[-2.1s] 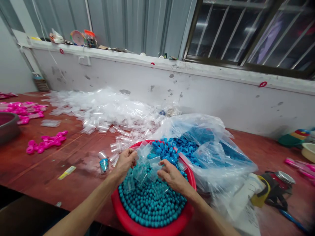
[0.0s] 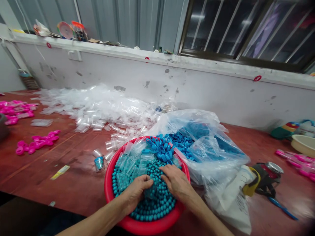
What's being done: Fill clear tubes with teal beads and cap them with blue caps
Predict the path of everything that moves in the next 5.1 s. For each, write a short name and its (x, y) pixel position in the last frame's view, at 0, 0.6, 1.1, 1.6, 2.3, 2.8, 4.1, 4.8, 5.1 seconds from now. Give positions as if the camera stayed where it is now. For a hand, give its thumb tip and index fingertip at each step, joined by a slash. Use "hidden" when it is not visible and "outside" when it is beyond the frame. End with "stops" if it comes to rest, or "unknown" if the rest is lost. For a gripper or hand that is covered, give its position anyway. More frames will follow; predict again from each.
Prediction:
clear plastic tube: (150, 189) (149, 184) (150, 183) (149, 183) (150, 183) (150, 183) (149, 182) (92, 162) (95, 159)
blue plastic cap: hidden hidden (153, 173) (151, 174) (154, 175) (154, 176) (151, 175) (97, 156) (96, 157)
left hand: (158, 180)/(151, 184) (153, 176)/(152, 177) (155, 180)/(155, 176) (153, 177)/(152, 169) (155, 182)/(154, 170) (153, 187)/(155, 169) (153, 181)/(154, 166) (100, 159)/(100, 154) (96, 159)/(95, 154)
right hand: (162, 176)/(158, 171) (167, 172)/(167, 172) (157, 173)/(151, 171) (156, 175)/(152, 175) (158, 174)/(155, 176) (157, 177)/(154, 179) (146, 201)/(152, 169) (149, 182)/(153, 162) (144, 190)/(141, 174)

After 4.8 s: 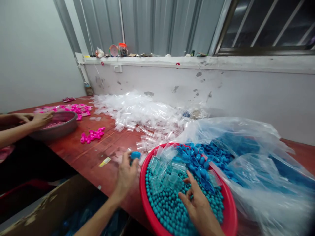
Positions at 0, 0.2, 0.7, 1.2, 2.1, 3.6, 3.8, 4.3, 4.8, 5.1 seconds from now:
left hand: (138, 159)/(137, 153) (131, 157)/(130, 152) (130, 170)/(130, 164) (101, 200)/(103, 185) (174, 185)/(177, 175) (192, 199)/(188, 200) (192, 198)/(189, 196) (188, 191)/(187, 190) (189, 194)/(187, 193) (189, 195)/(189, 191)
right hand: (183, 194)/(186, 173) (177, 202)/(173, 183) (177, 205)/(171, 193) (180, 199)/(175, 192) (196, 186)/(192, 181) (193, 194)/(187, 190) (195, 192)/(191, 187) (196, 181)/(195, 180) (194, 190)/(186, 182) (196, 191)/(188, 183)

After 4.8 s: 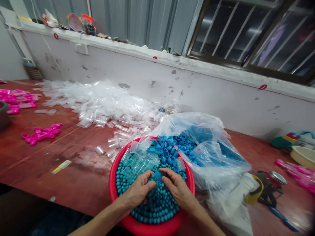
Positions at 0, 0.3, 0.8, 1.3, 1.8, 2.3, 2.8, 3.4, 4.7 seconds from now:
clear plastic tube: (153, 185) (154, 185) (154, 182) (154, 184) (151, 183) (153, 184) (150, 185) (153, 181) (96, 175)
blue plastic cap: (157, 176) (161, 176) (159, 172) (157, 178) (163, 184) (163, 176) (153, 178) (159, 173) (101, 166)
left hand: (159, 182)/(157, 181) (159, 183)/(160, 180) (159, 183)/(161, 174) (158, 183)/(158, 173) (158, 182)/(157, 174) (159, 183)/(158, 174) (157, 179)/(156, 173) (157, 179)/(157, 167) (103, 167)/(102, 160)
right hand: (163, 178)/(157, 172) (165, 178)/(159, 173) (162, 174)/(157, 169) (163, 179)/(158, 171) (165, 183)/(159, 180) (166, 179)/(161, 178) (159, 181)/(154, 185) (156, 182)/(156, 164) (183, 166)/(176, 158)

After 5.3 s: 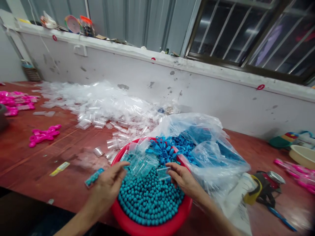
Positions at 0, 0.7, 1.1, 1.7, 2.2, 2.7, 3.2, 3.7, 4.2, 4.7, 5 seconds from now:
clear plastic tube: (164, 173) (146, 204) (151, 195) (157, 182) (156, 186) (155, 191) (150, 187) stops
blue plastic cap: hidden hidden hidden hidden hidden hidden hidden (159, 181) (155, 176) (158, 175) (155, 177)
left hand: (126, 171)/(129, 163) (148, 204)/(148, 199) (164, 185)/(165, 177) (166, 177)/(162, 171) (161, 194)/(159, 188) (162, 188)/(159, 184) (157, 182)/(156, 181) (156, 179)/(154, 179) (158, 181)/(157, 176) (157, 180)/(157, 170) (158, 181)/(157, 171)
right hand: (170, 172)/(165, 167) (169, 188)/(168, 185) (165, 184)/(160, 171) (161, 185)/(159, 173) (168, 184)/(163, 181) (164, 166)/(164, 161) (166, 177)/(161, 172) (170, 181)/(164, 180) (161, 182)/(153, 175) (162, 178)/(155, 174) (161, 179)/(155, 183)

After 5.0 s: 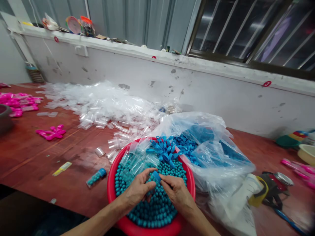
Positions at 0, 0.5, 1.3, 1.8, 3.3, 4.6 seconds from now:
clear plastic tube: (94, 179) (94, 179) (94, 179) (94, 179) (63, 201) hidden
blue plastic cap: (102, 172) (102, 172) (102, 172) (102, 172) (74, 198) hidden
blue plastic cap: (156, 178) (152, 177) (152, 175) (148, 174) hidden hidden
left hand: (158, 182)/(158, 171) (156, 178)/(154, 172) (157, 182)/(158, 172) (147, 178)/(149, 172) (60, 205)/(67, 189) (155, 161)/(153, 163)
right hand: (161, 180)/(156, 184) (158, 180)/(153, 183) (145, 203)/(152, 168) (148, 194)/(152, 167) (150, 169)/(145, 168) (156, 176)/(157, 179)

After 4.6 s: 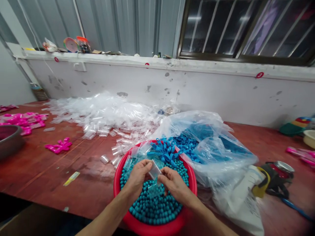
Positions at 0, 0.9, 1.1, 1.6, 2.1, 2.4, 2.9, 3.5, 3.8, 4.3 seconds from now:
clear plastic tube: (155, 170) (148, 154) hidden hidden hidden hidden hidden hidden hidden hidden
clear plastic tube: hidden hidden (157, 178) (149, 188) (158, 184) (163, 181) (160, 183) (159, 183) (159, 185) (157, 186)
blue plastic cap: hidden hidden hidden hidden hidden hidden (168, 170) (165, 172) (162, 176) (160, 180)
left hand: (155, 162)/(154, 164) (152, 160)/(148, 152) (159, 175)/(160, 176) (148, 186)/(150, 187) (174, 177)/(175, 178) (168, 178)/(168, 178) (163, 175)/(163, 175) (164, 178)/(164, 177) stops
right hand: (157, 176)/(159, 179) (164, 176)/(164, 175) (161, 181)/(159, 184) (164, 172)/(162, 173) (171, 168)/(170, 166) (172, 169)/(169, 164) (170, 174)/(166, 174) (171, 177)/(165, 173) (168, 179)/(165, 183) (167, 184)/(165, 192)

